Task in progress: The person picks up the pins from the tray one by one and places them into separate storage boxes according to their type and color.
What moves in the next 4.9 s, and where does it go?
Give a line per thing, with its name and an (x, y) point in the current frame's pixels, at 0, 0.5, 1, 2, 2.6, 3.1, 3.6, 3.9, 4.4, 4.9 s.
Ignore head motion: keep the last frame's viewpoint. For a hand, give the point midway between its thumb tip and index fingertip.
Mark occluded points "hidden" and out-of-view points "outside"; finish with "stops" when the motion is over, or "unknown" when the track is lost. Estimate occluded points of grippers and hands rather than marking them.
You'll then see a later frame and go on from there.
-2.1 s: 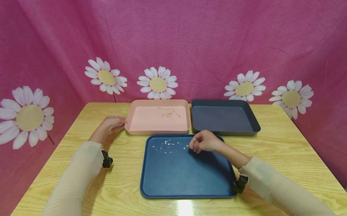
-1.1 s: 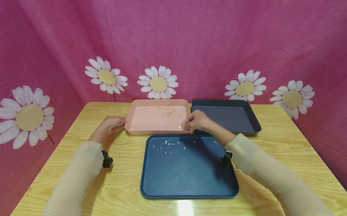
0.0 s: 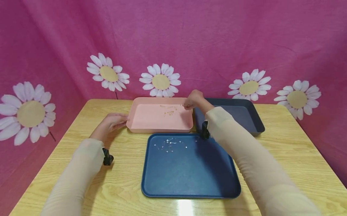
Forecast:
gold safety pin: (219, 143) (219, 143) (219, 143) (219, 143) (218, 142) (217, 143) (204, 149) (202, 151) (202, 151) (194, 149)
right hand: (186, 106) (183, 105) (184, 108) (209, 127) (219, 140) (217, 141) (206, 148) (204, 149) (205, 150) (198, 148)

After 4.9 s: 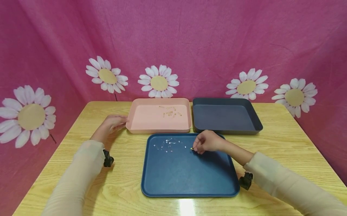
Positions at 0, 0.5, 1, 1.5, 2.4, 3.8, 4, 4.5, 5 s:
gold safety pin: (192, 149) (187, 138) (180, 123) (174, 116) (162, 106) hidden hidden hidden hidden
left hand: (133, 119) (132, 118) (133, 119) (133, 118) (133, 118) (130, 117) (130, 117) (135, 117) (144, 122)
right hand: (197, 148) (191, 138) (184, 124) (177, 116) (166, 107) (248, 110) (257, 113) (257, 118) (251, 117)

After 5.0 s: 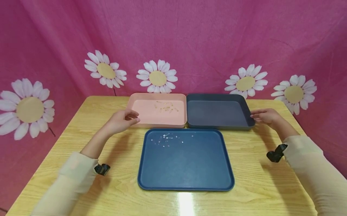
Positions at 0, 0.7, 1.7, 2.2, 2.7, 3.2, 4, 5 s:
pink storage box: (157, 110) (149, 110) stops
dark grey storage box: (219, 111) (211, 111) stops
silver safety pin: (153, 142) (153, 142) (155, 143) (156, 144) (161, 141) (167, 137) (176, 121) (198, 101)
left hand: (142, 117) (158, 132) (156, 140) (157, 142) (163, 140) (167, 136) (176, 119) (198, 102)
right hand: (250, 114) (242, 113) (242, 113) (242, 114) (239, 113) (242, 114) stops

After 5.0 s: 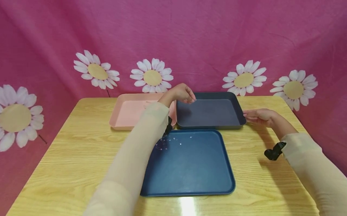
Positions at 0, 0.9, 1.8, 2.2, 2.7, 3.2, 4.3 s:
silver safety pin: hidden hidden (156, 146) (156, 146) (157, 147) (158, 148) (171, 137)
left hand: (195, 101) (193, 98) (166, 126) (161, 142) (160, 146) (159, 146) (173, 134)

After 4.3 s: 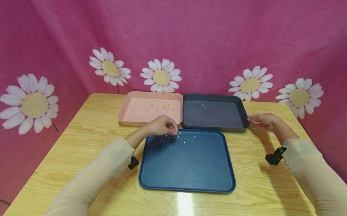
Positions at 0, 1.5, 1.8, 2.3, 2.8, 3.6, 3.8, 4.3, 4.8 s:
silver safety pin: (177, 134) (200, 109) (205, 103) (213, 99) (210, 108) stops
left hand: (178, 132) (200, 109) (204, 104) (211, 99) (207, 102) (184, 118) (176, 124) (166, 136) (165, 139)

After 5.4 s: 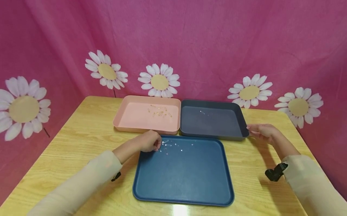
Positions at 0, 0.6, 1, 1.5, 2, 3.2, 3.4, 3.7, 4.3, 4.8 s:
silver safety pin: (160, 148) (162, 150) (167, 147) (178, 139) (192, 127) (203, 113) (201, 117) stops
left hand: (160, 148) (162, 147) (168, 146) (179, 138) (192, 127) (203, 111) (201, 113) (196, 118) (177, 133) (169, 149)

